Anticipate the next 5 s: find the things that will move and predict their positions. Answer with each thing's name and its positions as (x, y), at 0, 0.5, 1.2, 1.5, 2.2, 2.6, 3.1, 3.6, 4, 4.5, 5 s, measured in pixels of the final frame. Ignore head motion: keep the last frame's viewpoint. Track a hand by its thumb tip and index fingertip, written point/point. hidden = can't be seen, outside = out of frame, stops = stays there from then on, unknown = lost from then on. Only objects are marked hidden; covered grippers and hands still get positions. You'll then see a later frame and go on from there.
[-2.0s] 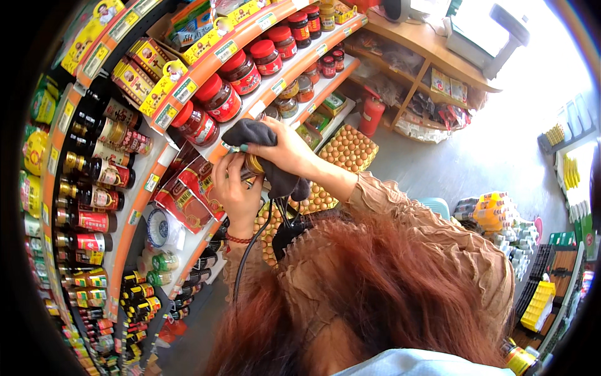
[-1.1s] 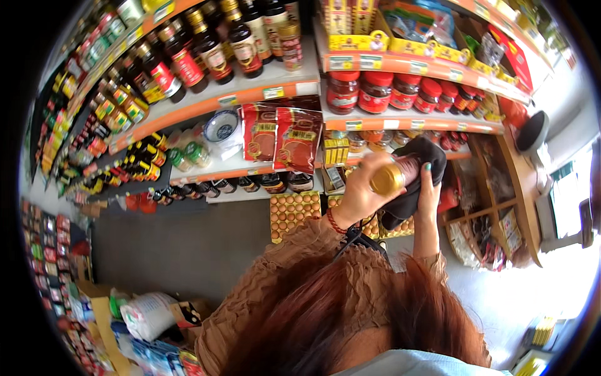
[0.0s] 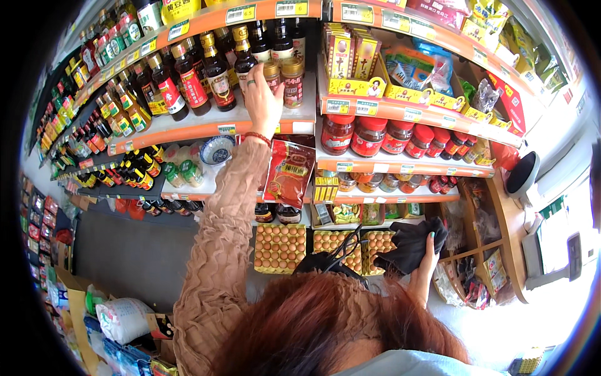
dark gray cloth: (411, 244) (417, 249) (418, 206) (384, 198) (397, 230) (402, 240) (412, 253) (408, 240) (387, 205) (388, 215) (396, 233)
yellow seasoning box: (339, 55) (339, 54) (384, 149) (370, 189) (251, 111) stops
yellow seasoning box: hidden hidden (337, 52) (337, 52) (337, 52) (337, 52) (337, 51) (347, 51) (372, 190) (310, 146) (249, 101)
left hand: (282, 82)/(264, 62) (337, 48)/(340, 30) (378, 161)/(386, 142) (370, 196)/(372, 173) (234, 107)/(230, 111) (259, 108)/(236, 104) (337, 45)/(336, 25) (335, 59)/(337, 43) (366, 204)/(371, 198) (289, 152)/(286, 143) (242, 95)/(227, 96)
right hand: (431, 234)/(431, 228) (437, 242)/(436, 236) (409, 214)/(417, 203) (381, 199)/(396, 183) (418, 220)/(422, 211) (426, 229)/(425, 225) (435, 247)/(434, 243) (427, 235)/(428, 229) (380, 211)/(398, 195) (393, 208)/(405, 198) (408, 224)/(416, 218)

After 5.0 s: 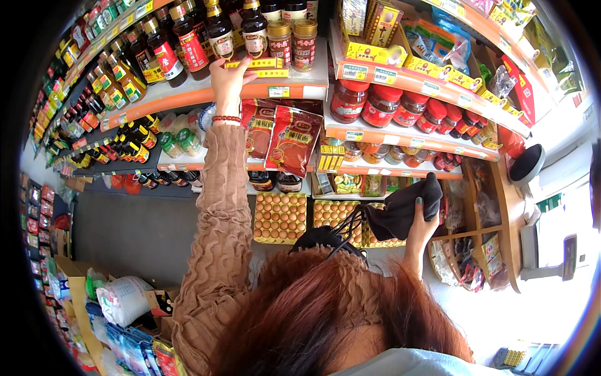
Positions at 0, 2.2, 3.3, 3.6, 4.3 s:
dark gray cloth: (406, 209) (442, 195) (429, 216) (421, 219) (425, 219)
pair of yellow seasoning boxes: (383, 25) (429, 164) (178, 93) (197, 79) (190, 79)
left hand: (248, 56)/(230, 58) (425, 176)/(420, 154) (165, 96)/(170, 97) (186, 71)/(184, 80) (257, 42)/(256, 26)
right hand: (419, 200)/(426, 194) (436, 196)/(454, 184) (447, 204)/(455, 200) (442, 206)/(450, 203) (450, 212)/(454, 208)

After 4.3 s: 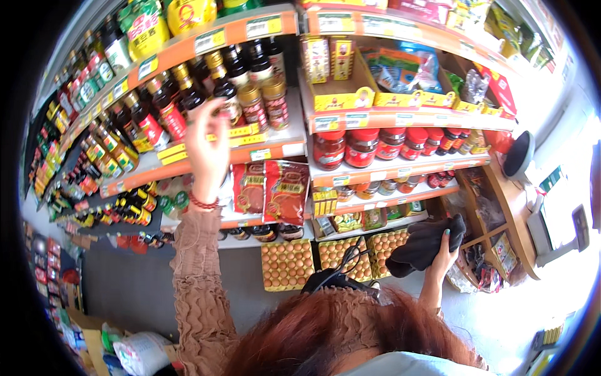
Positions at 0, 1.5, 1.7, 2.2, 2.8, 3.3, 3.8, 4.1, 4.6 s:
dark gray cloth: (423, 244) (492, 284) (502, 270) (495, 233) (490, 237) (491, 236) (493, 245) (496, 247) (499, 247)
bunch of yellow seasoning boxes: (316, 60) hidden (437, 166) (478, 236) (481, 221) (486, 220) (490, 231) (490, 235) (486, 239)
right hand: (446, 232)/(450, 226) (501, 280)/(503, 277) (502, 264)/(504, 260) (482, 242)/(495, 232) (483, 241)/(497, 229) (484, 234)/(498, 228) (498, 238)/(496, 230) (502, 242)/(498, 232) (501, 241)/(503, 230)

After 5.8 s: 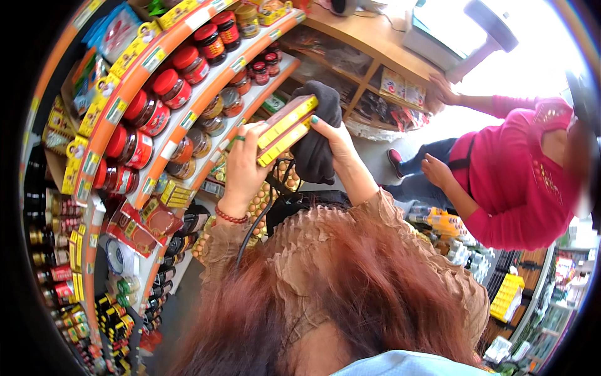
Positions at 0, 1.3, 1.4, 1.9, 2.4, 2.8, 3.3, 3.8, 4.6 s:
dark gray cloth: (317, 130) (315, 132) (319, 133) (317, 169) (304, 125) (286, 139) (256, 139) (266, 140) (282, 143)
bunch of yellow seasoning boxes: (285, 130) (278, 126) (282, 125) (278, 111) (274, 98) (246, 139) (93, 274) (70, 293) (68, 292)
left hand: (281, 148)/(264, 127) (383, 343)/(409, 314) (392, 339)/(420, 311) (378, 356)/(414, 318) (187, 184)/(116, 98) (245, 166)/(216, 146) (104, 289)/(98, 285) (67, 308)/(69, 302) (61, 256)/(54, 254)
right hand: (314, 118)/(311, 102) (305, 126)/(306, 106) (307, 126)/(309, 106) (311, 127)/(312, 113) (297, 114)/(297, 99) (277, 130)/(278, 102) (246, 122)/(246, 101) (262, 121)/(266, 105) (279, 127)/(284, 113)

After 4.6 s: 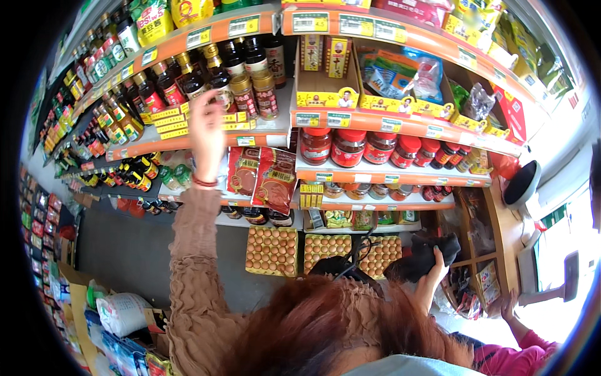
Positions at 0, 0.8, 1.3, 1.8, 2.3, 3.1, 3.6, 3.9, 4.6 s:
dark gray cloth: (424, 258) (433, 281) (424, 248) (387, 206) (403, 221) (387, 224) (398, 227) (404, 239) (418, 256)
bunch of yellow seasoning boxes: (338, 56) (336, 60) (356, 111) (370, 202) (379, 206) (354, 217) (207, 153) (148, 121) (158, 106)
left hand: (219, 107)/(216, 94) (335, 58)/(331, 42) (350, 129)/(349, 100) (372, 208)/(380, 194) (377, 210)/(368, 190) (364, 231)/(354, 201) (200, 176)/(205, 159) (134, 132)/(141, 127) (177, 98)/(171, 89)
right hand: (435, 249)/(442, 243) (444, 277)/(447, 273) (426, 249)/(437, 237) (381, 211)/(396, 189) (396, 227)/(407, 209) (375, 239)/(392, 207) (404, 222)/(423, 208) (413, 232)/(427, 222) (422, 252)/(435, 242)

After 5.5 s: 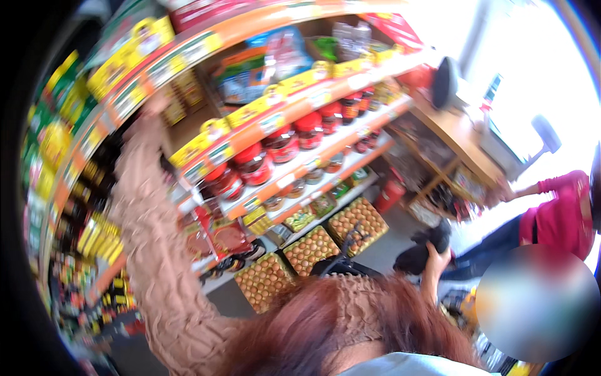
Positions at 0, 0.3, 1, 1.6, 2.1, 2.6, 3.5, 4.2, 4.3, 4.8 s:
dark gray cloth: (424, 248) (422, 239) (439, 199) (414, 214) (454, 216) (407, 210) (342, 205) (359, 203) (359, 205) (421, 184)
pair of yellow seasoning boxes: (171, 105) (175, 100) (144, 128) (231, 192) (251, 222) (306, 209) (297, 207) (334, 199) (336, 202) (288, 219)
left hand: (166, 101)/(167, 81) (162, 97)/(162, 74) (145, 134)/(131, 125) (217, 212)/(204, 192) (239, 225)/(239, 214) (295, 220)/(290, 207) (290, 219)/(271, 201) (340, 217)/(316, 202) (340, 221)/(318, 204) (281, 228)/(277, 217)
right hand: (428, 244)/(438, 233) (421, 236)/(434, 224) (462, 192)/(463, 191) (434, 210)/(430, 207) (474, 214)/(471, 213) (414, 215)/(414, 208) (335, 209)/(338, 189) (356, 201)/(350, 187) (355, 202)/(349, 188) (441, 171)/(438, 172)

